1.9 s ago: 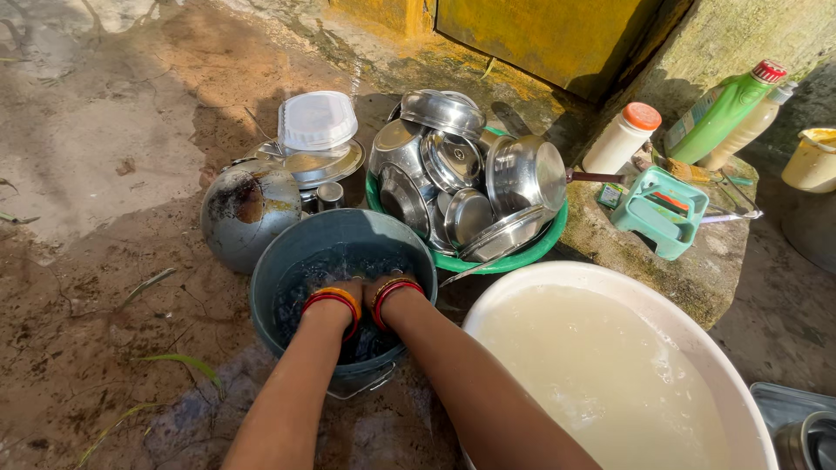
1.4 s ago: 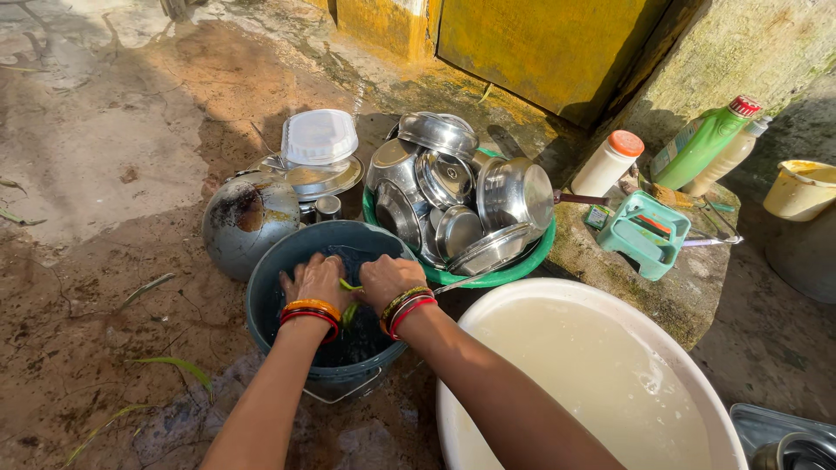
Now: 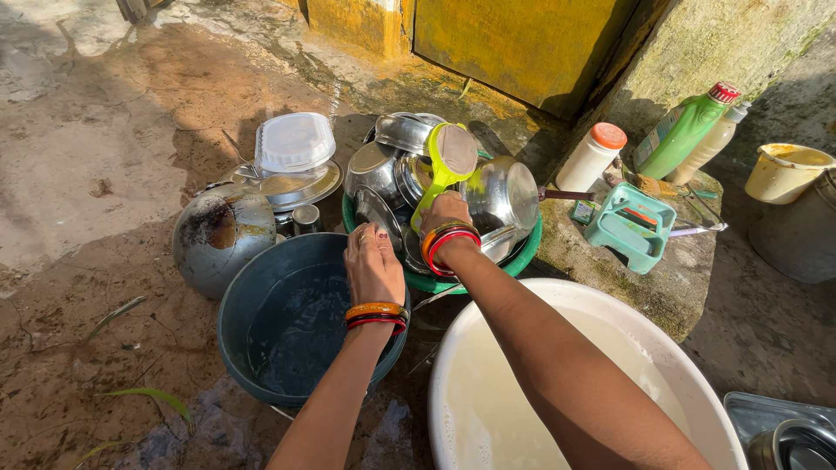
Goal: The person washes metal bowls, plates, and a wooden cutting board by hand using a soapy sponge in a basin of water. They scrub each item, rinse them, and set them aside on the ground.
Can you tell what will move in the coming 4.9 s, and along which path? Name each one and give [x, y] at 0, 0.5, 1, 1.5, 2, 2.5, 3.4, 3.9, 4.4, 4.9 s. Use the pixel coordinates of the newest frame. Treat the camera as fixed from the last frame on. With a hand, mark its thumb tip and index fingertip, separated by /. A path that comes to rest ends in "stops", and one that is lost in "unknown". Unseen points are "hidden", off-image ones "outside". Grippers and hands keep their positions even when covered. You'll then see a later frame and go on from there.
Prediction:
lime green tea strainer: [449, 159] [437, 190] [445, 215] [437, 224] stops
small round steel container: [805, 450] [805, 450] [805, 450] [805, 450] outside outside [564, 381] [571, 390] [582, 385] [584, 383]
left hand: [384, 233]/[376, 224] [405, 248]/[399, 233] [404, 266]/[411, 240] [623, 364]/[639, 350] [699, 448]/[711, 440] [637, 418]/[648, 409] [540, 338]/[535, 365] [543, 344]/[534, 372] [556, 349]/[548, 380] [562, 349]/[554, 365]
right hand: [423, 211]/[444, 207] [440, 227]/[432, 205] [443, 244]/[436, 228] [650, 348]/[652, 337] [769, 463]/outside outside [551, 414]/[543, 394] [560, 429]/[565, 430] [569, 394]/[565, 403] [582, 364]/[557, 378]

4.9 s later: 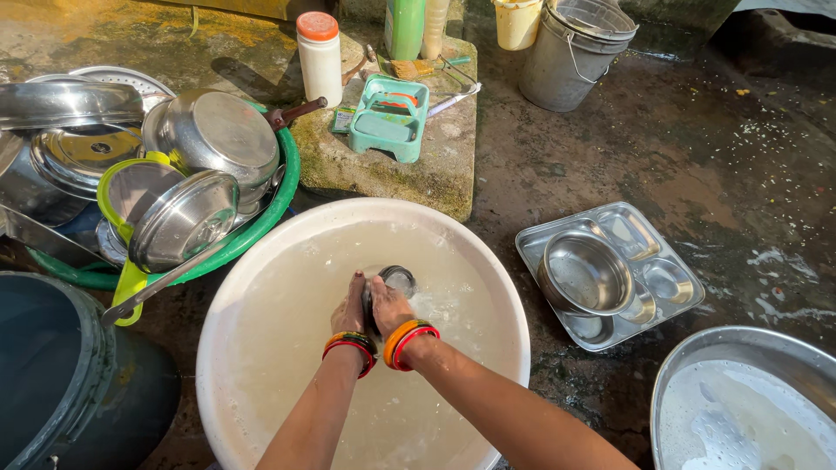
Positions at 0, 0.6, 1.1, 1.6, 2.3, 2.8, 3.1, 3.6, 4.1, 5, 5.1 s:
small round steel container: [389, 292] [381, 302] [362, 297] [323, 316] outside [23, 358] outside outside outside outside outside
left hand: [356, 272]/[367, 287] [346, 281]/[350, 318] [317, 278]/[334, 286] [294, 289]/[306, 306] outside [23, 355]/[28, 359] [10, 344]/outside outside outside outside outside
right hand: [376, 278]/[366, 300] [409, 334]/[411, 328] [404, 276]/[379, 286] [351, 289]/[336, 274] outside [119, 386]/[104, 371] [13, 362]/[59, 342] outside outside outside outside

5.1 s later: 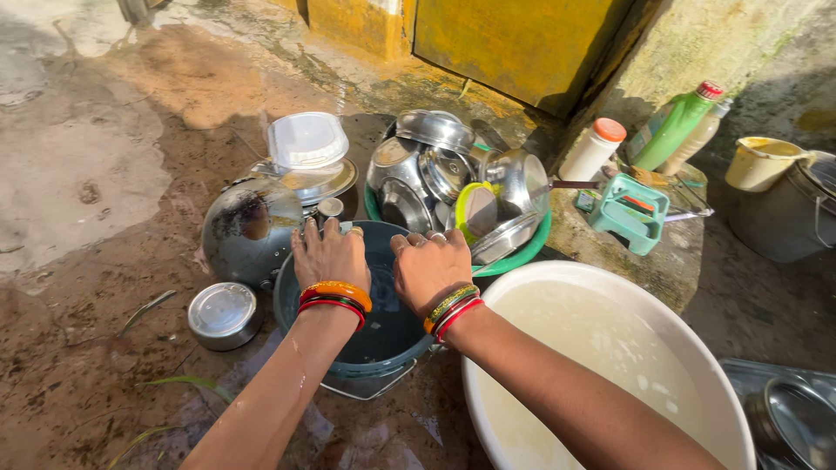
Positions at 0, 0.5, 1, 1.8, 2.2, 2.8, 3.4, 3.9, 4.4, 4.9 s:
larger steel bowl: [796, 423] [796, 423] [806, 433] [567, 354] [559, 350] [559, 347] [559, 359] [556, 365] [555, 349] [560, 359]
left hand: [353, 260]/[351, 240] [680, 379]/[674, 373] [688, 400]/[682, 398] [562, 358]/[521, 330] [536, 350]/[543, 311] [540, 357]/[526, 322] [537, 349]/[534, 314] [534, 350]/[537, 319] [518, 332]/[529, 348] [547, 313]/[550, 336]
right hand: [402, 262]/[404, 253] [754, 373]/[752, 370] [778, 451]/[785, 445] [563, 402]/[562, 376] [597, 397]/[586, 384] [549, 398]/[548, 396] [586, 420]/[567, 406] [590, 415]/[579, 412] [595, 356]/[571, 358] [624, 375]/[618, 384]

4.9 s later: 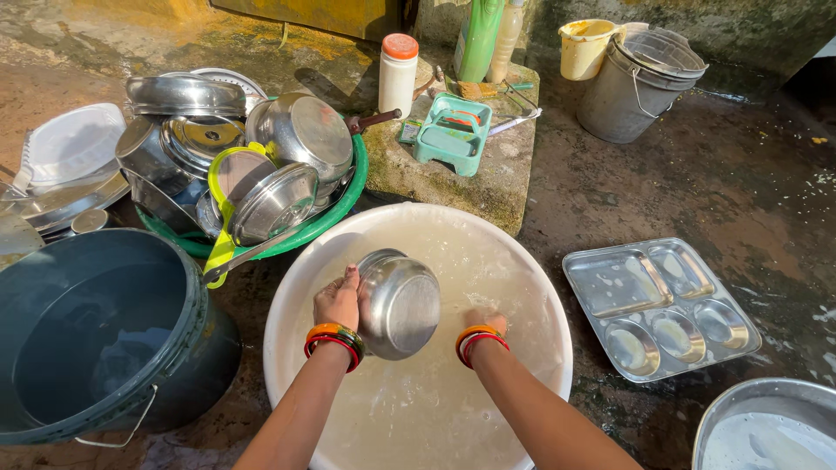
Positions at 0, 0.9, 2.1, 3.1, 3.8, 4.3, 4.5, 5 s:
larger steel bowl: [396, 304] [415, 295] [379, 295] [407, 295] [406, 294] [211, 245] [72, 276] [142, 342]
left hand: [351, 265]/[366, 287] [323, 260]/[378, 285] [314, 292]/[348, 291] [381, 287]/[369, 280] [375, 270]/[359, 282] [153, 207]/[169, 205] [5, 247]/[38, 250] [120, 338]/[138, 322]
right hand: [466, 298]/[468, 308] [432, 255]/[428, 287] [453, 274]/[438, 272] [387, 343]/[394, 335] [442, 259]/[430, 272] [307, 190]/[285, 194] [137, 199]/[156, 227] [155, 362]/[170, 350]

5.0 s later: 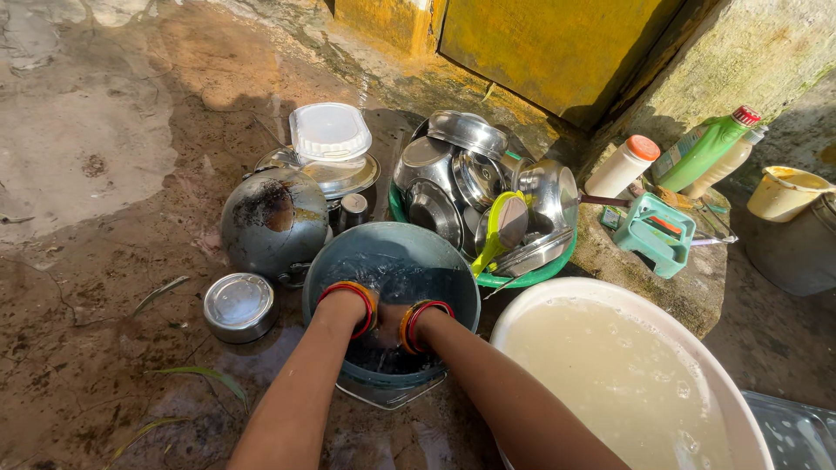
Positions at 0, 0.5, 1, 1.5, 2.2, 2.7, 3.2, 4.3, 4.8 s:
larger steel bowl: [387, 320] [395, 312] [330, 224] [220, 287] [225, 293] [220, 291] [245, 315] hidden hidden
steel compartment plate: [794, 432] [794, 432] [794, 432] [794, 432] [794, 432] [794, 432] [794, 432] outside outside
left hand: [370, 309]/[373, 299] [397, 258]/[367, 255] [317, 199]/[262, 189] [188, 281]/[192, 279] [225, 283]/[170, 294] [239, 283]/[177, 291] [333, 237]/[346, 220] [803, 467]/[808, 456] [742, 427]/[743, 420]
right hand: [381, 339]/[384, 331] [410, 266]/[412, 272] [397, 197]/[382, 204] [215, 281]/[284, 249] [243, 302]/[272, 246] [242, 296]/[252, 256] [364, 261]/[348, 244] outside/[785, 459] outside

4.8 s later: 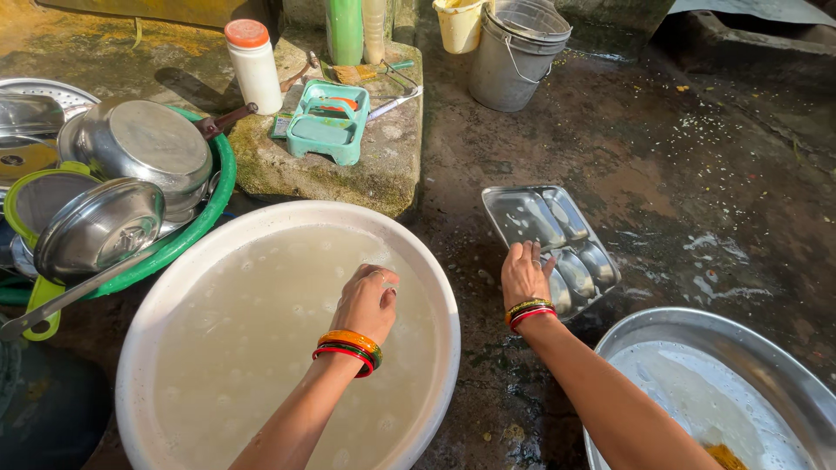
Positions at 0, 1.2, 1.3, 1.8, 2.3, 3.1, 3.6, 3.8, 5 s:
steel compartment plate: [553, 248] [342, 278] [352, 298] [375, 314] [381, 313] [372, 326] [362, 329] [369, 312] [385, 348]
left hand: [386, 290]/[392, 280] [258, 306]/[241, 284] [265, 315]/[252, 297] [272, 337]/[265, 326] [262, 339]/[257, 331] [271, 350]/[267, 347] [247, 312]/[246, 308] [273, 330]/[270, 327] [277, 341]/[276, 343]
right hand: [511, 276]/[518, 256] [300, 372]/[282, 346] [291, 381]/[282, 364] [325, 293]/[327, 255] [296, 337]/[293, 311] [274, 321]/[270, 286] [289, 381]/[273, 363] [323, 316]/[324, 279] [315, 338]/[310, 329]

